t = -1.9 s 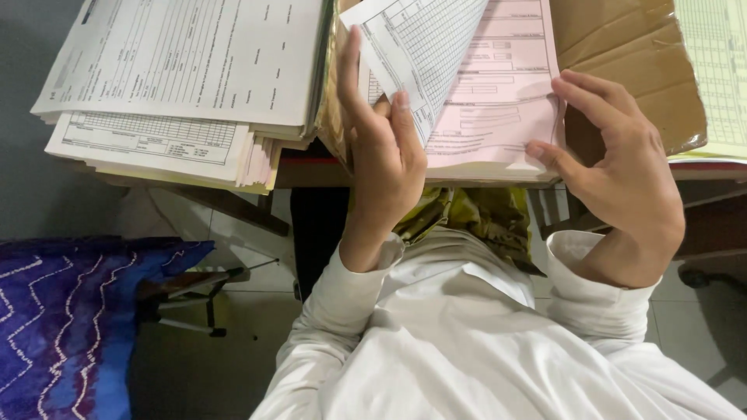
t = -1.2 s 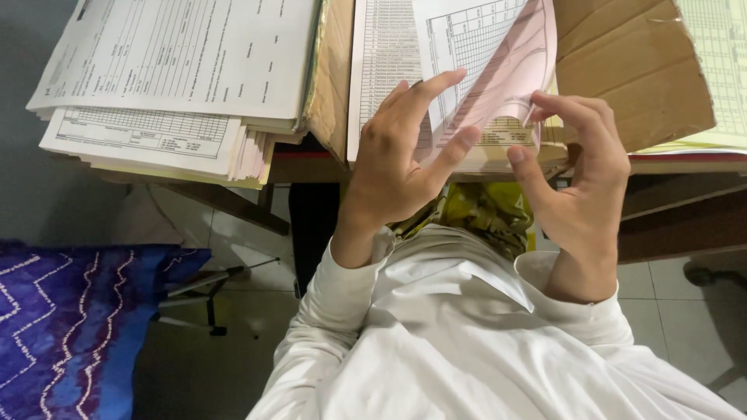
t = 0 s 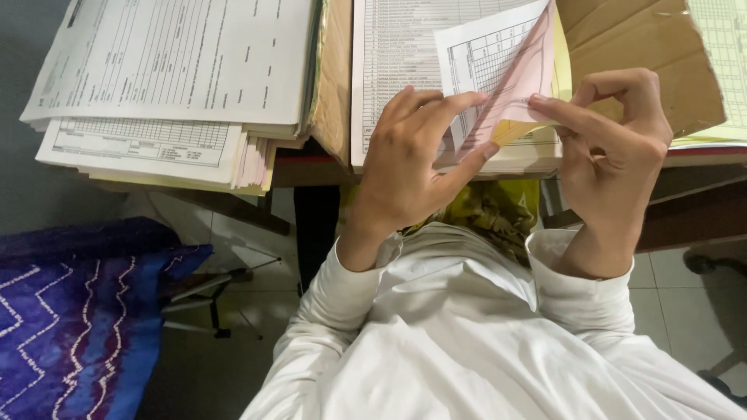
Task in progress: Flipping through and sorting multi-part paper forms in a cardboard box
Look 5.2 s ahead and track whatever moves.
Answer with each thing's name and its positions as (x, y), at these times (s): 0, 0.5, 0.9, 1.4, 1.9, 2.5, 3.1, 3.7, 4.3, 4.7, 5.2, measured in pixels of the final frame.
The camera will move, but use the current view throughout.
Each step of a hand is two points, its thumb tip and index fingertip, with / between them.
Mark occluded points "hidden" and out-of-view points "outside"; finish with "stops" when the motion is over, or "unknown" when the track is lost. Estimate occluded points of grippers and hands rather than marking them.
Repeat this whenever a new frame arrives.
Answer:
sheaf of white, pink and yellow forms: (484, 68) (488, 73) (484, 53) (484, 53) (487, 54) (485, 61) (480, 44) (491, 56) (488, 59) (490, 63) (482, 56)
left hand: (496, 150)/(486, 100) (481, 133)/(476, 111) (479, 123)/(471, 99) (475, 122)/(471, 98) (476, 124)/(474, 99) (512, 160)/(501, 79) (452, 94)/(450, 28) (464, 126)/(491, 108) (477, 144)/(494, 113) (494, 147)/(493, 115) (469, 107)/(451, 124)
right hand: (566, 106)/(538, 98) (548, 124)/(558, 78) (538, 122)/(536, 102) (537, 120)/(531, 94) (561, 114)/(543, 108) (510, 99)/(564, 77) (540, 136)/(560, 97) (522, 115)/(562, 76) (568, 104)/(593, 64) (548, 101)/(583, 77) (554, 100)/(567, 85)

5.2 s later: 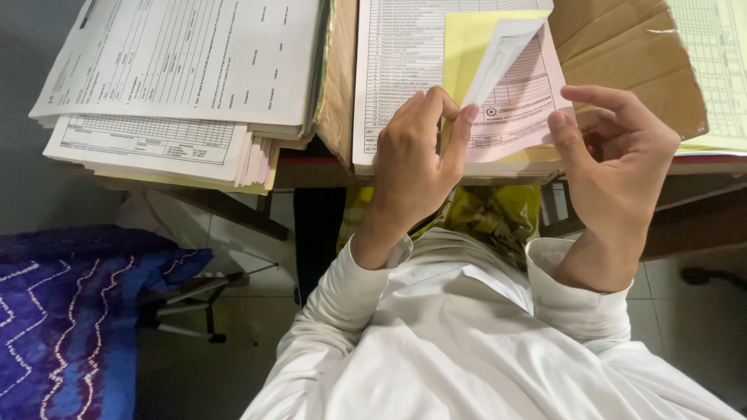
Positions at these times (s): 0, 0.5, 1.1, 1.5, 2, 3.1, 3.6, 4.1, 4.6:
sheaf of white, pink and yellow forms: (484, 64) (489, 69) (489, 67) (495, 62) (502, 75) (492, 58) (484, 62) (493, 67) (500, 78)
left hand: (472, 112)/(454, 128) (487, 136)/(495, 108) (451, 133)/(491, 105) (488, 152)/(494, 112) (501, 157)/(496, 113) (466, 109)/(450, 122) (445, 120)/(475, 94) (501, 153)/(490, 109) (510, 157)/(494, 118)
right hand: (553, 107)/(565, 93) (549, 125)/(557, 80) (522, 147)/(559, 67) (511, 128)/(553, 70) (547, 114)/(580, 68) (547, 113)/(569, 87) (580, 112)/(561, 143) (543, 114)/(556, 146) (532, 114)/(566, 152)

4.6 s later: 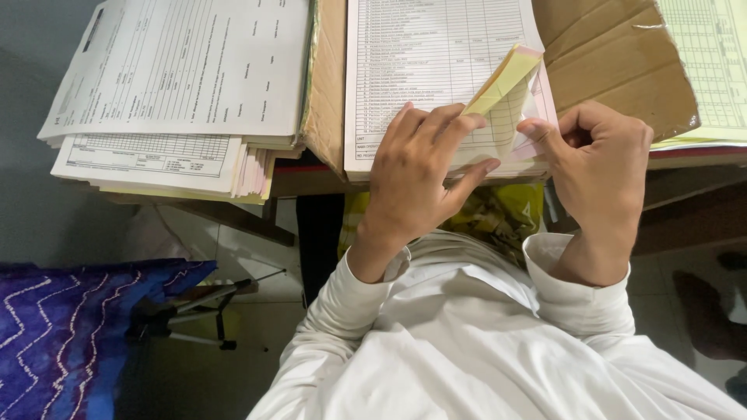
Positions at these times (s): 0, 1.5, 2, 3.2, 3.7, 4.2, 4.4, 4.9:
sheaf of white, pink and yellow forms: (484, 82) (491, 71) (485, 69) (472, 67) stops
left hand: (497, 160)/(479, 122) (508, 155)/(476, 118) (460, 124)/(462, 105) (449, 126)/(453, 122) (432, 135)/(463, 106) (442, 134)/(467, 111) (447, 134)/(470, 113) (452, 149)/(471, 114)
right hand: (519, 115)/(556, 152) (554, 110)/(552, 140) (553, 146)/(538, 105) (517, 142)/(557, 92) (514, 137)/(553, 91) (510, 141)/(548, 89) (500, 126)/(547, 76) (540, 115)/(561, 92)

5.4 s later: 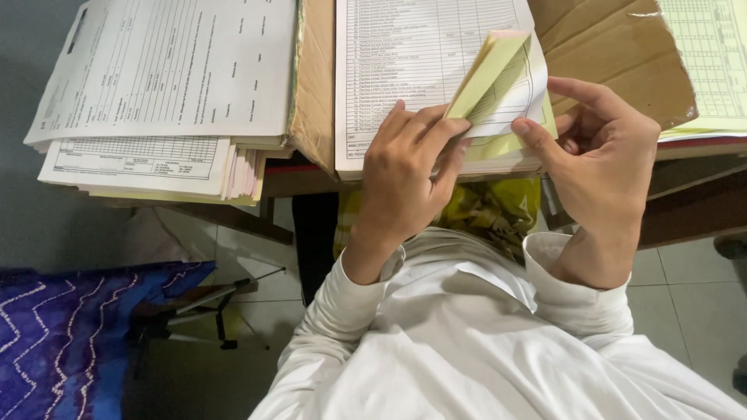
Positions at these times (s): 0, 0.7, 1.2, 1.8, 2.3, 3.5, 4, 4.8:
sheaf of white, pink and yellow forms: (479, 76) (477, 68) (477, 69) (448, 49) (475, 68) (470, 56) (460, 46) (472, 70)
left hand: (467, 141)/(464, 126) (475, 139)/(464, 130) (477, 142)/(464, 126) (401, 119)/(420, 91) (481, 151)/(464, 118) (444, 126)/(454, 108) (412, 124)/(439, 84) (472, 157)/(463, 121)
right hand: (514, 121)/(546, 87) (574, 78)/(538, 93) (524, 101)/(521, 133) (539, 105)/(566, 140) (553, 93)/(563, 145) (559, 135)/(547, 74) (511, 129)/(547, 74) (515, 109)/(541, 146)

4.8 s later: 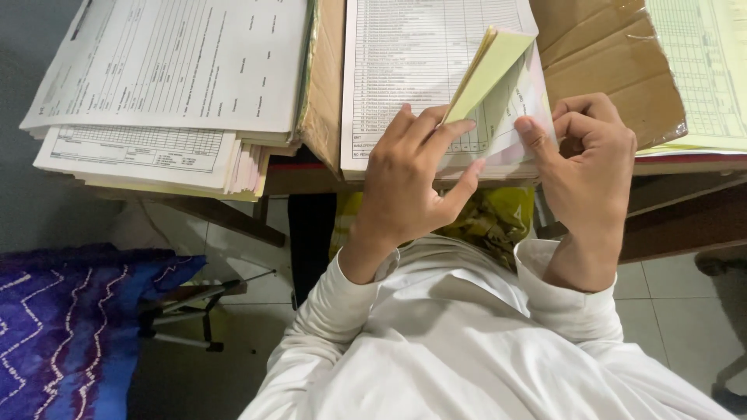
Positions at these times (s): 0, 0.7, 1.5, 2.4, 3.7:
sheaf of white, pink and yellow forms: (479, 76) (467, 65) (484, 96) (481, 68) (474, 62)
left hand: (476, 159)/(469, 124) (424, 122)/(447, 92) (479, 145)/(479, 132) (458, 139)/(469, 109) (427, 135)/(461, 98)
right hand: (517, 116)/(540, 153) (510, 120)/(542, 155) (512, 118)/(538, 155) (526, 130)/(524, 150) (518, 143)/(546, 94)

